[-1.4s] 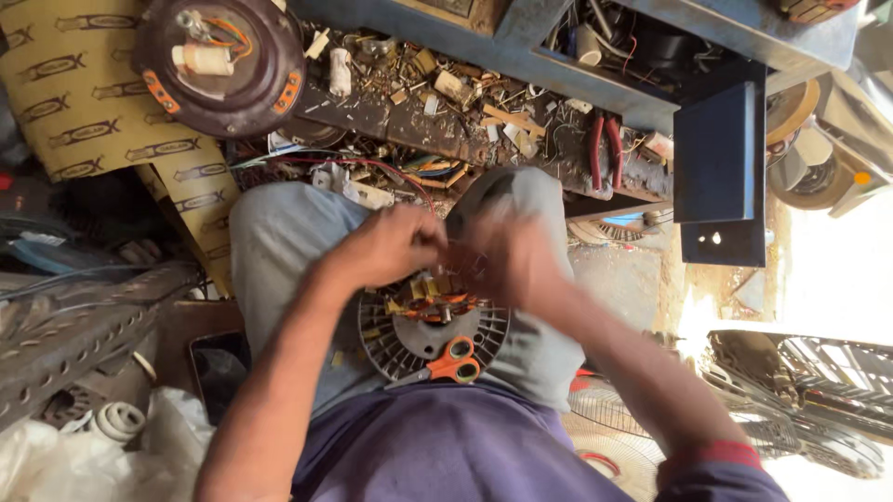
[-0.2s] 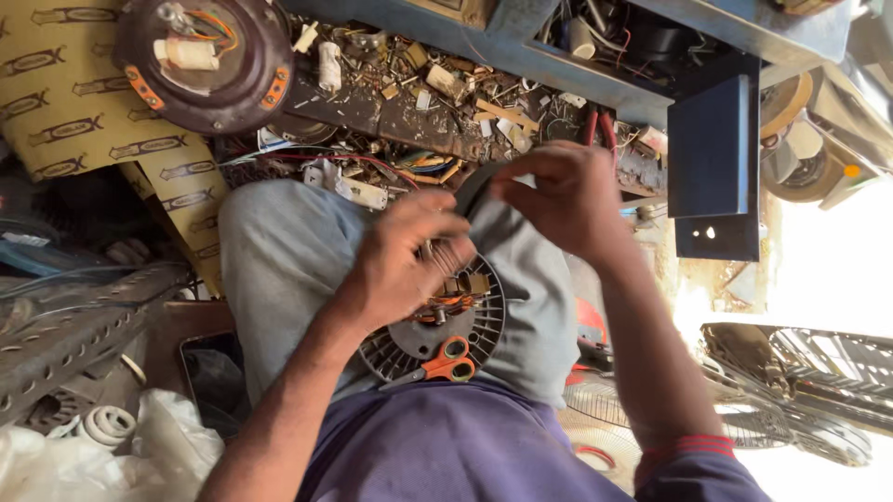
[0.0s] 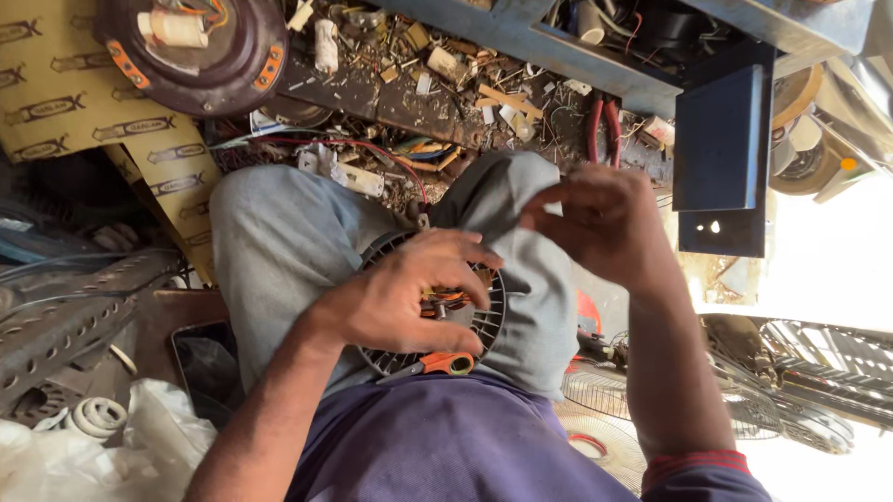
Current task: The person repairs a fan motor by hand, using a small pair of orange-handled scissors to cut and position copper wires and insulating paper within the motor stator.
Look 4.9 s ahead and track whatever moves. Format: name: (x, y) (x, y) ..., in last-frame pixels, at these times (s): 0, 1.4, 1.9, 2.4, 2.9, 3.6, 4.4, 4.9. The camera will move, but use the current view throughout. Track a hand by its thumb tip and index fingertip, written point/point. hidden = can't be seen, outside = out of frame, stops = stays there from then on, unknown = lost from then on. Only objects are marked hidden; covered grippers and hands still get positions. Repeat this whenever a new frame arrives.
fan motor stator with copper coils and yellow paper: (446, 293) (460, 269) (435, 288) stops
thin copper wire strand: (511, 240) (454, 260) (441, 238) (472, 207) (474, 267) (459, 231) (455, 214) (453, 220)
left hand: (470, 329)/(473, 295) (449, 302)/(449, 275) (449, 241)/(428, 241) (459, 269)/(454, 255) (451, 307)/(449, 300) (443, 295)/(444, 293) (465, 240)/(441, 226) (437, 266)/(438, 264)
right hand: (524, 222)/(532, 207) (494, 283)/(466, 249) (447, 222)/(452, 212) (466, 210)/(468, 195) (492, 253)/(489, 247) (469, 235)/(460, 228) (474, 198)/(469, 195) (465, 216)/(459, 208)

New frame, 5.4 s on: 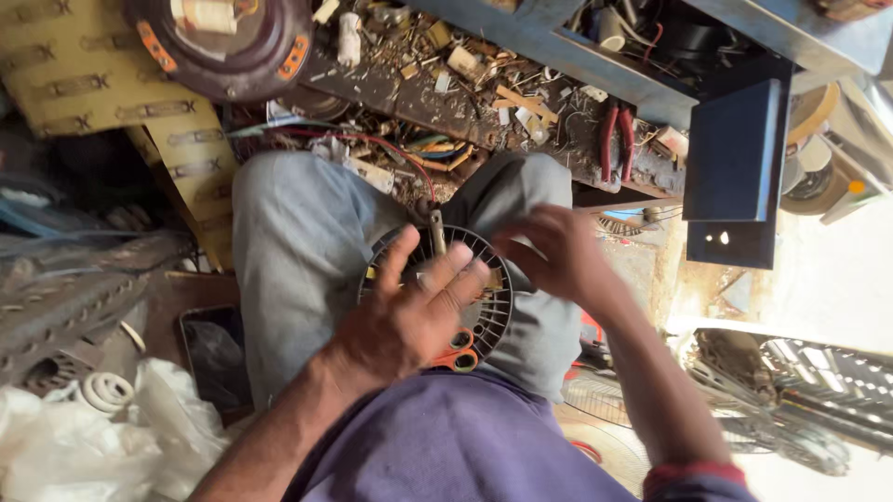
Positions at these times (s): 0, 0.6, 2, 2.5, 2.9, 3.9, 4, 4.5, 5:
fan motor stator with copper coils and yellow paper: (461, 282) (461, 282) (461, 282) (461, 282) (461, 282) (445, 272) (450, 285) (474, 277) (484, 275)
thin copper wire strand: (483, 257) (492, 259) (474, 229) (493, 256) (454, 236) (480, 220) hidden hidden hidden
left hand: (457, 296)/(464, 284) (468, 310)/(471, 297) (462, 290)/(462, 282) (461, 314)/(464, 300) (440, 247)/(439, 239) (434, 287)/(431, 242) (435, 285)/(430, 241) (466, 262)/(467, 223) (485, 248)/(485, 238)
right hand: (503, 248)/(503, 241) (515, 261)/(507, 253) (471, 224)/(469, 216) (510, 258)/(509, 249) (457, 283)/(463, 278) (518, 194)/(506, 210) (528, 226)/(495, 235) (516, 248)/(498, 280) (518, 253)/(487, 279)

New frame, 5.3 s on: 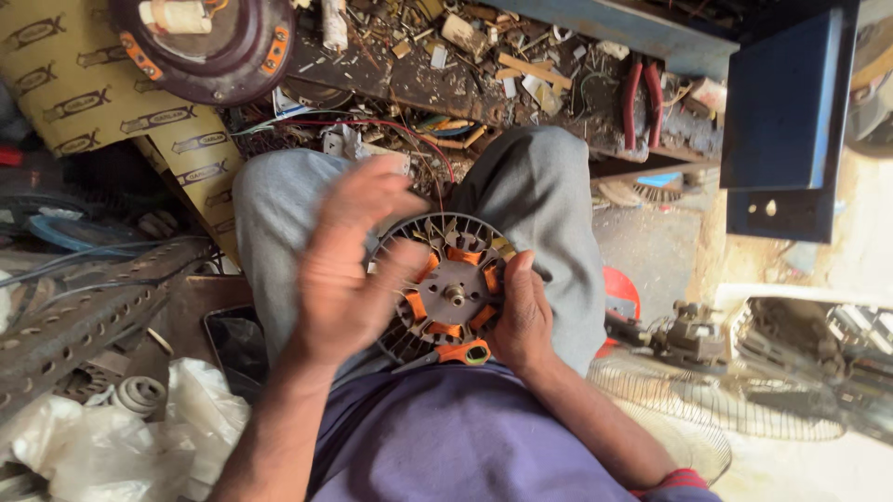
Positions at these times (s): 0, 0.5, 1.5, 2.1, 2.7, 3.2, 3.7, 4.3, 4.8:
thin copper wire strand: hidden hidden hidden (522, 294) (723, 270) (518, 200) (511, 360) (462, 368) (475, 369)
left hand: (430, 258)/(435, 240) (417, 296)/(412, 256) (417, 299)/(412, 263) (482, 285)/(478, 266) (452, 289)/(445, 289) (544, 170)/(543, 161) (472, 387)/(484, 355) (484, 419)/(486, 402) (475, 440)/(471, 430)
right hand: (531, 252)/(475, 252) (471, 300)/(467, 266) (470, 299)/(475, 269) (541, 324)/(529, 308) (746, 250)/(749, 239) (548, 271)/(512, 253) (559, 397)/(564, 378) (529, 359)/(530, 334) (512, 357)/(502, 323)

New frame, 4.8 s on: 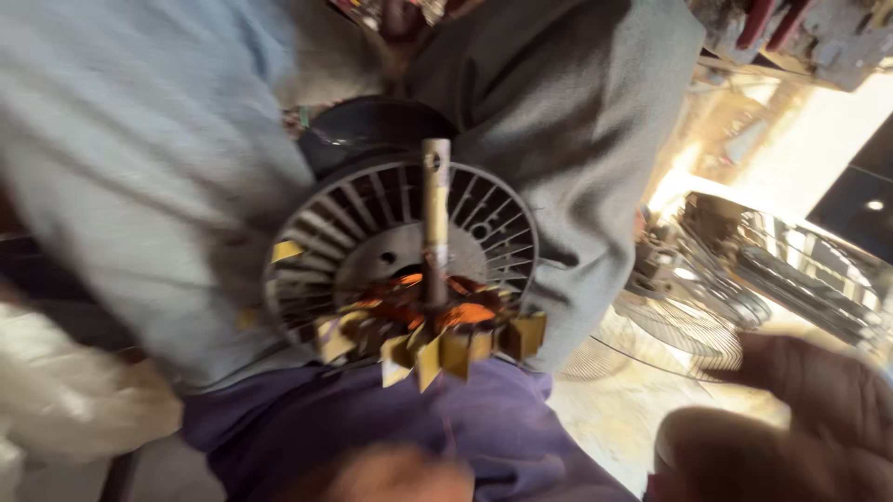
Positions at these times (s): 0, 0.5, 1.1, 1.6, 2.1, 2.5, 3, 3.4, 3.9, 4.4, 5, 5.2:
fan motor stator with copper coils and yellow paper: (430, 335) (430, 335) (512, 347) (474, 320) (480, 314) (477, 325) (481, 321) (486, 335) (497, 331) (487, 328) (490, 323) (506, 320)
thin copper wire strand: (479, 460) (495, 455) (566, 434) hidden hidden hidden hidden hidden hidden hidden hidden hidden
left hand: outside/(454, 497) outside (541, 464)/(539, 464) (539, 408)/(529, 401) (538, 407)/(506, 409) (536, 419)/(524, 408) (535, 414)/(536, 406) (533, 422)/(526, 427) (527, 398)/(511, 406) (467, 377)/(451, 331) (486, 362)/(552, 338) (515, 402)/(532, 392)
right hand: outside (495, 441)/(479, 433) (635, 415)/(613, 402) (546, 420)/(605, 348) outside/(589, 413) outside/(640, 458) outside/(606, 435) outside/(653, 463) (588, 360)/(600, 347) (545, 279)/(546, 239) (508, 373)/(539, 322) (516, 361)/(545, 313)

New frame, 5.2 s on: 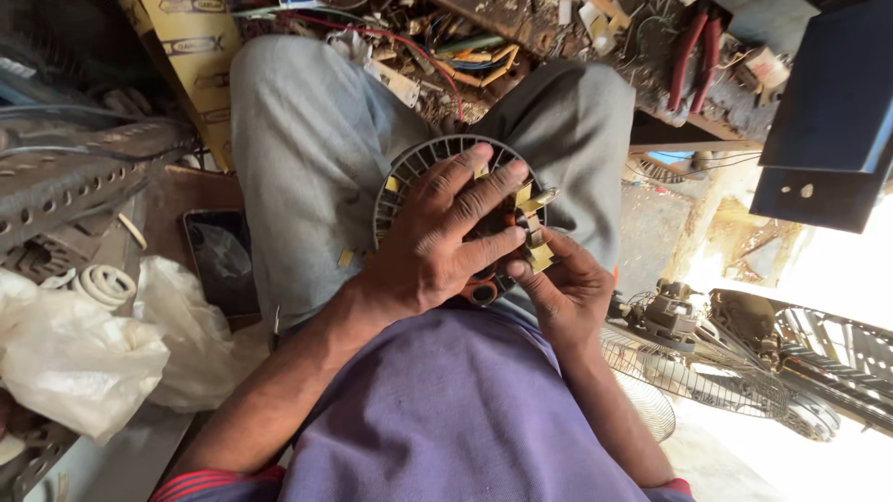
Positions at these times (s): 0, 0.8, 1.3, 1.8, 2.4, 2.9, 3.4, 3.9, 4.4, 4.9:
fan motor stator with copper coils and yellow paper: (505, 230) (503, 235) (503, 250) (512, 249) (542, 244) (539, 248) (557, 250) (504, 237) (550, 225) (562, 228)
orange-handled scissors: (476, 290) hidden hidden (524, 277) (541, 260) (533, 253) (525, 249) (573, 277) (557, 281) (570, 259)
left hand: (506, 248)/(516, 234) (514, 302)/(524, 196) (502, 314)/(532, 178) (506, 328)/(522, 178) (554, 235)/(591, 203) (556, 223)/(586, 208) (548, 232)/(573, 210) (483, 292)/(482, 204) (537, 301)/(593, 240) (566, 267)/(596, 256)
right hand: (516, 269)/(534, 229) (524, 280)/(532, 250) (498, 340)/(478, 314) (527, 328)/(516, 288) (578, 289)/(572, 237) (563, 274)/(545, 227) (557, 278)/(541, 234) (582, 308)/(590, 247) (572, 302)/(577, 259) (557, 290)/(563, 246)

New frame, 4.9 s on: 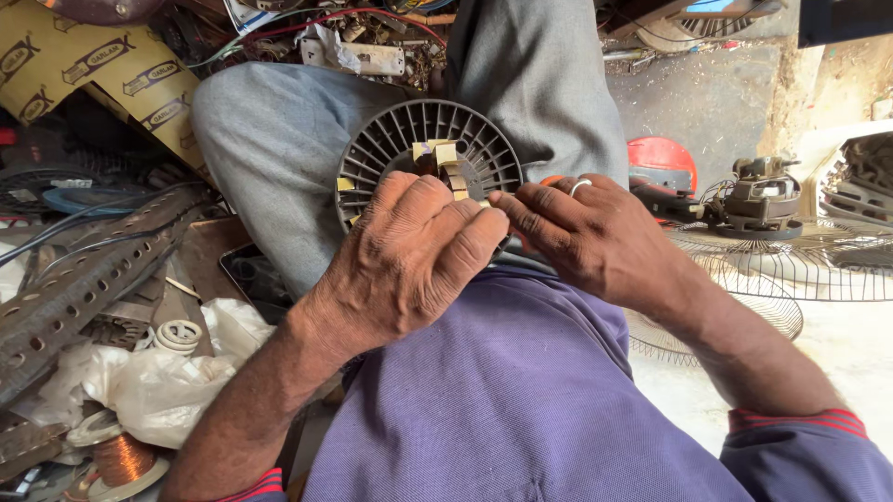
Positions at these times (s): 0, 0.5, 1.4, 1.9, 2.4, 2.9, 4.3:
fan motor stator with copper coils and yellow paper: (446, 192) (439, 196) (440, 226) (441, 209) (442, 195) (440, 198) (439, 223)
orange-handled scissors: (541, 202) (517, 206) (586, 232) (526, 223) (517, 225) (503, 216) (499, 217)
left hand: (480, 231)/(501, 210) (449, 234)/(460, 221) (433, 272)/(425, 193) (472, 224)/(472, 162) (460, 213)/(514, 175) (467, 204)/(487, 181) (464, 196)/(487, 168)
right hand: (517, 247)/(497, 200) (545, 245)/(494, 198) (586, 231)/(572, 180) (546, 250)/(517, 196) (526, 246)/(503, 200) (520, 240)/(490, 195) (522, 241)/(480, 202)

